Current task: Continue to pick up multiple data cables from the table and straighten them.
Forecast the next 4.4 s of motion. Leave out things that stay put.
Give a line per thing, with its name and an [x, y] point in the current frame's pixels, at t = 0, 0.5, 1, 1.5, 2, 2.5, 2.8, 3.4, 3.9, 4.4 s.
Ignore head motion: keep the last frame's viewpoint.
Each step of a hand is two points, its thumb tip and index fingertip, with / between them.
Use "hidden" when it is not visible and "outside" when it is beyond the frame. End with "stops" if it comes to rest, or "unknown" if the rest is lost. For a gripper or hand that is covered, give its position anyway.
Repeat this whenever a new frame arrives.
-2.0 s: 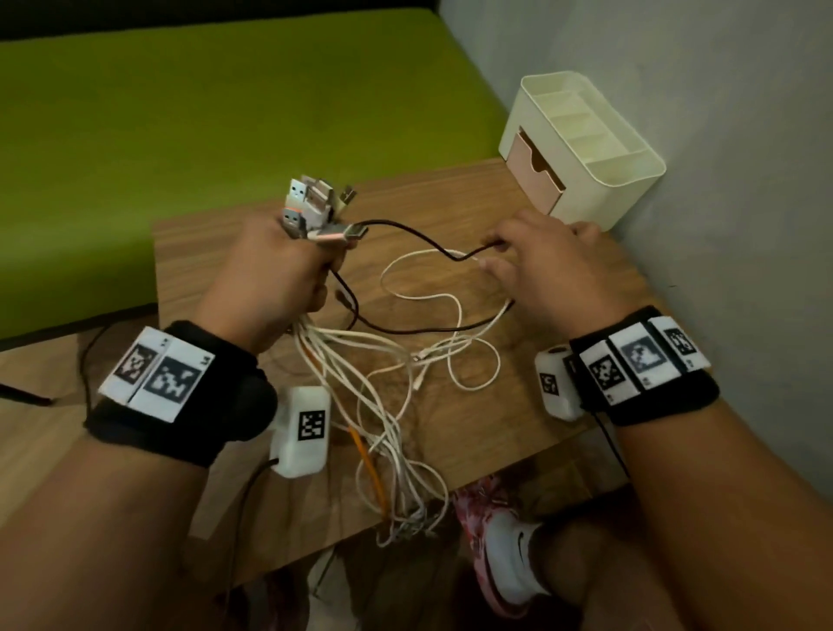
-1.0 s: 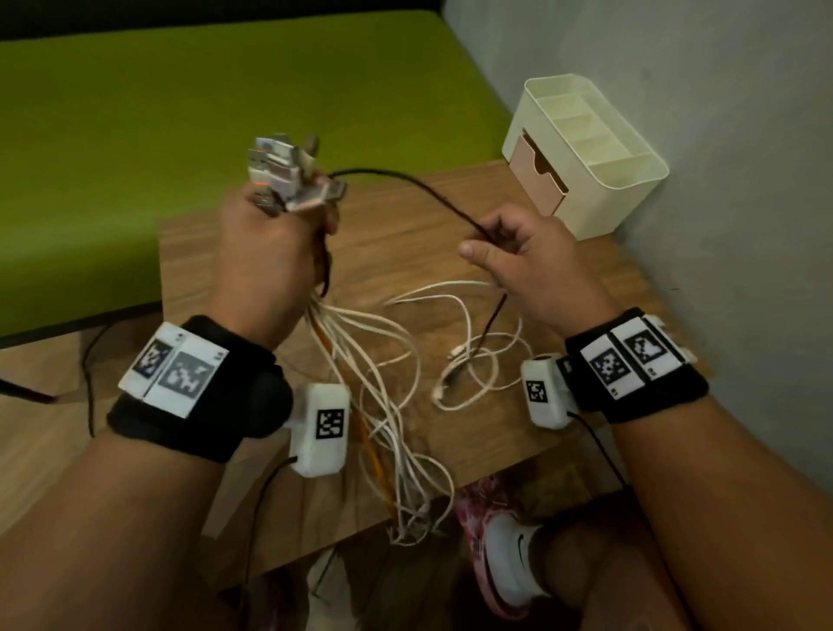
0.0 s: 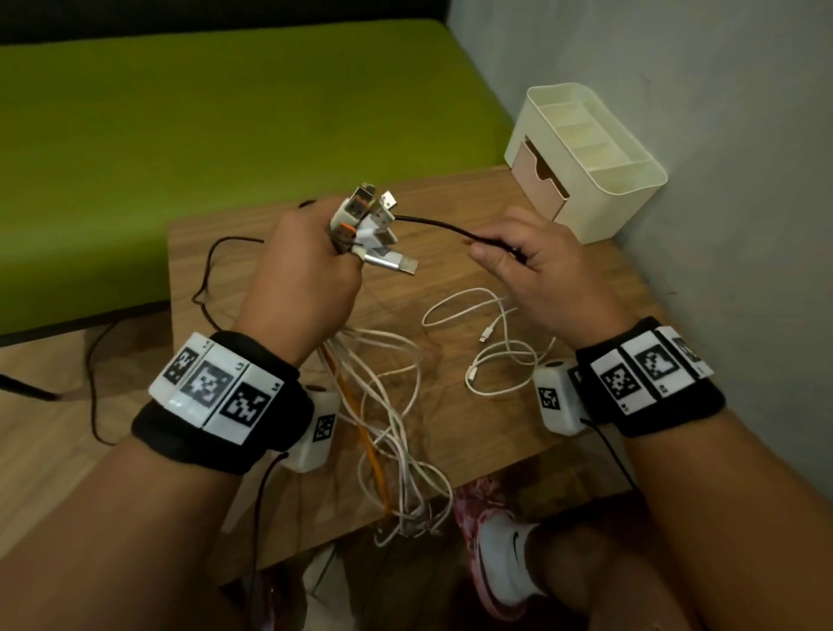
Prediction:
bundle of data cables: [358, 377] [368, 397] [371, 417] [423, 441] [450, 508] [430, 463] [432, 454] [424, 460] [396, 439] [395, 415]
black data cable: [436, 224] [444, 219] [490, 169] [466, 405] [321, 388] [477, 428] [488, 425] [520, 435] [506, 428] [496, 422]
white data cable: [488, 338] [488, 338] [488, 338] [488, 338] [488, 338] [523, 357] [516, 352] [543, 305] [504, 319] [464, 332]
left hand: [348, 246]/[382, 238] [360, 238]/[394, 202] [381, 217]/[404, 184] [462, 251]/[475, 267] [510, 307]/[522, 352] [466, 272]/[474, 312] [468, 275]/[473, 311] [460, 267]/[465, 312] [412, 234]/[419, 275] [407, 258]/[408, 277]
right hand: [470, 246]/[461, 235] [488, 235]/[488, 222] [556, 250]/[550, 255] [504, 514]/[525, 483] [468, 573]/[417, 512] [490, 416]/[508, 392] [500, 411]/[499, 398] [604, 296]/[599, 276] [420, 483]/[412, 484] [464, 318]/[441, 281]

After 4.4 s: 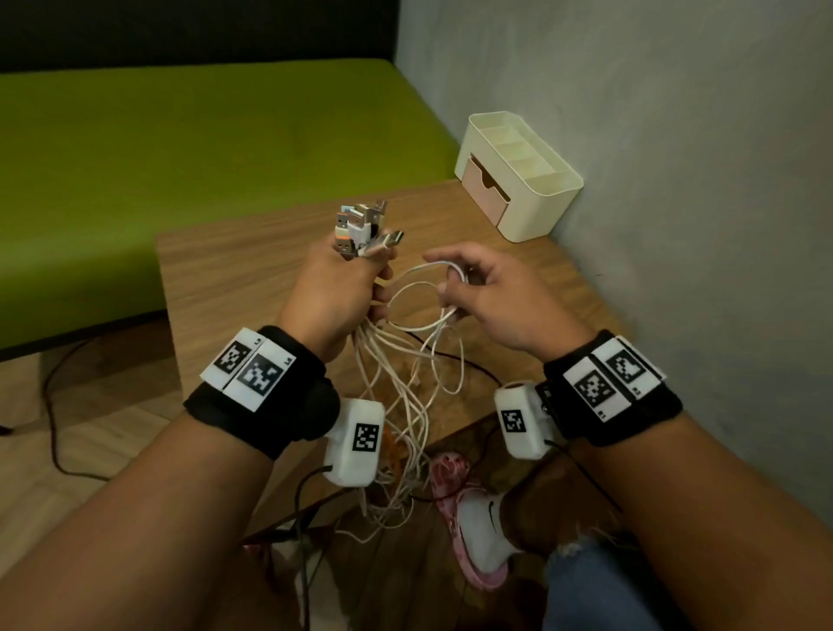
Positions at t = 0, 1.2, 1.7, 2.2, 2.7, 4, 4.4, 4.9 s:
bundle of data cables: [388, 367] [382, 352] [380, 349] [379, 349] [392, 352] [397, 327] [385, 332] [405, 368]
black data cable: [469, 363] [454, 344] [468, 348] [446, 338] [449, 335] [450, 322] [424, 357] [435, 376]
white data cable: [436, 306] [443, 310] [441, 305] [443, 279] [428, 268] [428, 264] [435, 276] [453, 320]
left hand: [390, 239]/[392, 254] [382, 240]/[386, 251] [382, 236]/[386, 251] [382, 235]/[386, 250] [396, 245]/[396, 255] [368, 202]/[379, 230] [379, 215]/[362, 224] [450, 294]/[431, 292]
right hand: [437, 285]/[418, 256] [438, 276]/[429, 267] [431, 324]/[420, 318] [445, 268]/[452, 272] [427, 263]/[434, 268] [424, 264]/[414, 261] [464, 285]/[439, 238] [423, 295]/[422, 221]

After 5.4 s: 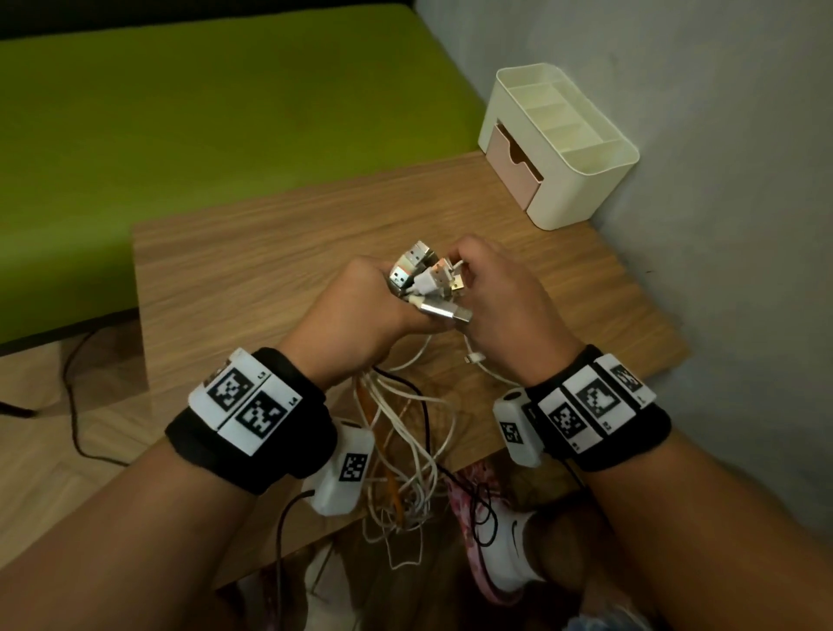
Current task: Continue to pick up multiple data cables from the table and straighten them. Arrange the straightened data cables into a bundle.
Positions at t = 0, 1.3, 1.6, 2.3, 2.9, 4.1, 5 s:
bundle of data cables: [393, 406] [368, 378] [362, 371] [405, 458] [410, 461] [430, 423] [430, 423]
black data cable: [427, 416] [404, 404] [398, 397] [439, 458] [449, 456] [468, 430] [468, 427]
white data cable: [469, 354] [419, 274] [411, 262] [482, 405] [528, 515] hidden hidden
left hand: [454, 321]/[438, 312] [387, 264]/[367, 268] [385, 231]/[370, 241] [470, 319]/[454, 330] [417, 270]/[408, 274] [464, 320]/[457, 321] [463, 303]/[457, 311]
right hand: [440, 306]/[442, 263] [416, 272]/[412, 267] [430, 266]/[429, 279] [468, 385]/[476, 410] [526, 590]/outside [438, 281]/[431, 266] [445, 268]/[460, 234]

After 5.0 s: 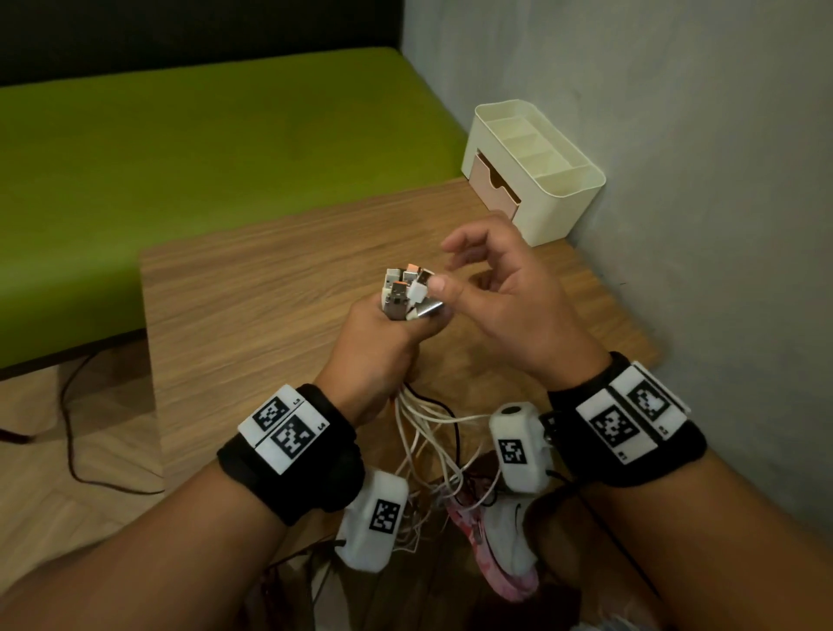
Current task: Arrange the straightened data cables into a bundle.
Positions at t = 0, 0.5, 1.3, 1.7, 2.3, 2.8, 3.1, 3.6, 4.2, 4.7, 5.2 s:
bundle of data cables: [419, 419] [416, 415] [412, 416] [413, 414] [416, 415] [405, 388] [418, 404] [408, 400] [410, 400] [402, 391] [403, 396]
black data cable: [454, 423] [451, 419] [456, 422] [455, 423] [452, 406] [448, 391] [457, 403] [449, 406] [450, 407] [445, 398] [445, 402]
left hand: [447, 312]/[441, 318] [443, 320]/[434, 314] [450, 333]/[435, 324] [445, 334]/[437, 327] [438, 301]/[414, 312] [423, 284]/[416, 305] [431, 328]/[445, 332] [443, 319]/[431, 325] [442, 322]/[427, 323] [427, 307]/[414, 310] [439, 312]/[425, 310]
right hand: [428, 280]/[440, 250] [414, 302]/[419, 273] [426, 297]/[405, 260] [431, 316]/[399, 259] [378, 345]/[382, 368] [432, 284]/[432, 221] [393, 318]/[384, 249] [422, 273]/[402, 235] [412, 277]/[396, 256] [412, 292]/[419, 291] [409, 285]/[410, 260]

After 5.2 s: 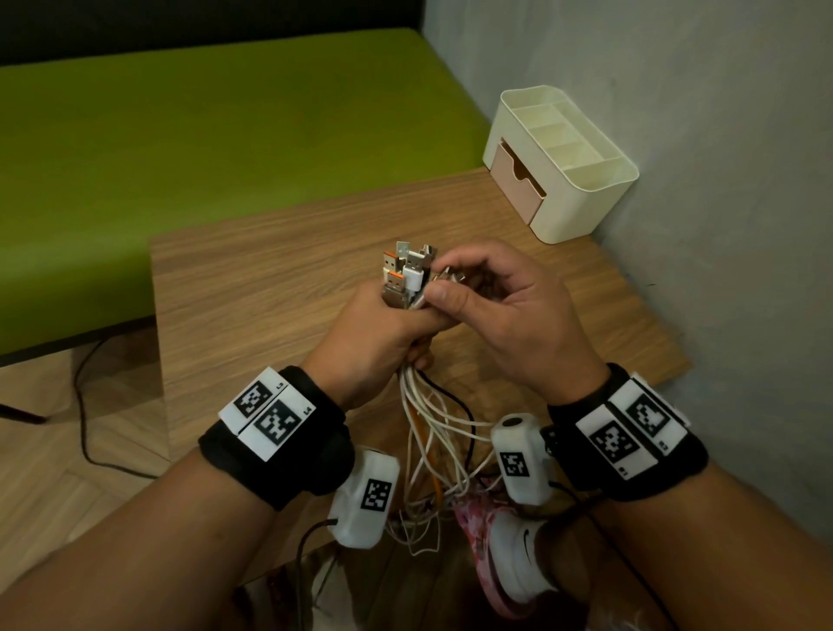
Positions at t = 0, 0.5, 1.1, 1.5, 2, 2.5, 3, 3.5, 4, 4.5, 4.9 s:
bundle of data cables: [422, 403] [425, 407] [419, 399] [404, 349] [403, 340] [416, 402] [391, 413] [321, 186] [366, 269] [362, 269] [362, 298]
black data cable: [466, 411] [466, 415] [464, 409] [442, 377] [416, 339] [426, 399] [386, 389] [343, 155] [391, 248] [432, 230] [532, 245]
left hand: [462, 314]/[449, 312] [457, 306]/[453, 307] [454, 288]/[443, 308] [412, 224]/[393, 264] [382, 201]/[360, 249] [408, 214]/[368, 269] [232, 191]/[203, 294] outside/[27, 187] [210, 137]/[202, 186] [206, 138]/[203, 195] [304, 188]/[285, 235]
right hand: [432, 285]/[434, 258] [427, 290]/[441, 248] [433, 288]/[445, 225] [396, 375]/[408, 378] [380, 356]/[382, 363] [379, 411]/[408, 444] [457, 449]/[447, 430] outside/[414, 42] [428, 294]/[401, 190] [413, 248]/[488, 189] [380, 248]/[453, 211]

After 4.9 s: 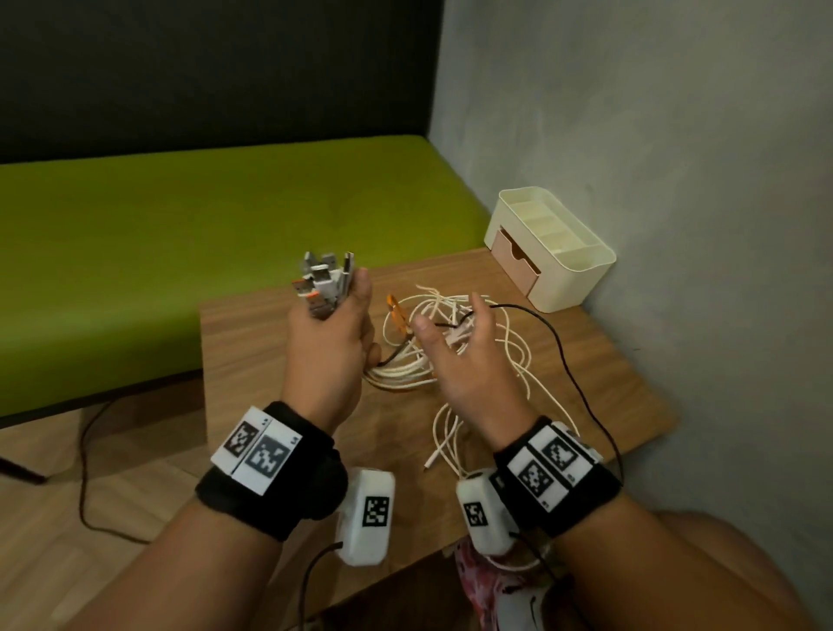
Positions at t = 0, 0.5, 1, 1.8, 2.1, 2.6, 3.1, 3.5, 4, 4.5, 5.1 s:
bundle of data cables: [406, 358] [423, 357] [399, 282] [400, 321] [392, 323] [347, 275] [369, 300] [390, 308] [394, 308] [378, 292] [403, 294]
black data cable: [540, 319] [532, 316] [396, 272] [502, 321] [469, 371] [445, 210] [459, 287] [436, 332] [423, 350] [426, 203] [452, 323]
left hand: [364, 273]/[351, 308] [394, 283]/[380, 310] [330, 230]/[326, 266] [353, 277]/[347, 297] [329, 270]/[319, 291] [297, 244]/[292, 266] [313, 254]/[311, 275] [360, 272]/[363, 292] [366, 273]/[364, 296] [365, 266]/[360, 289] [421, 296]/[412, 316]
right hand: [419, 318]/[470, 288] [425, 305]/[467, 266] [385, 197]/[414, 138] [449, 401]/[482, 321] [451, 396]/[448, 376] [397, 176]/[396, 155] [453, 325]/[448, 316] [449, 315]/[462, 317] [431, 345]/[458, 350] [399, 255]/[398, 248] [463, 283]/[464, 258]

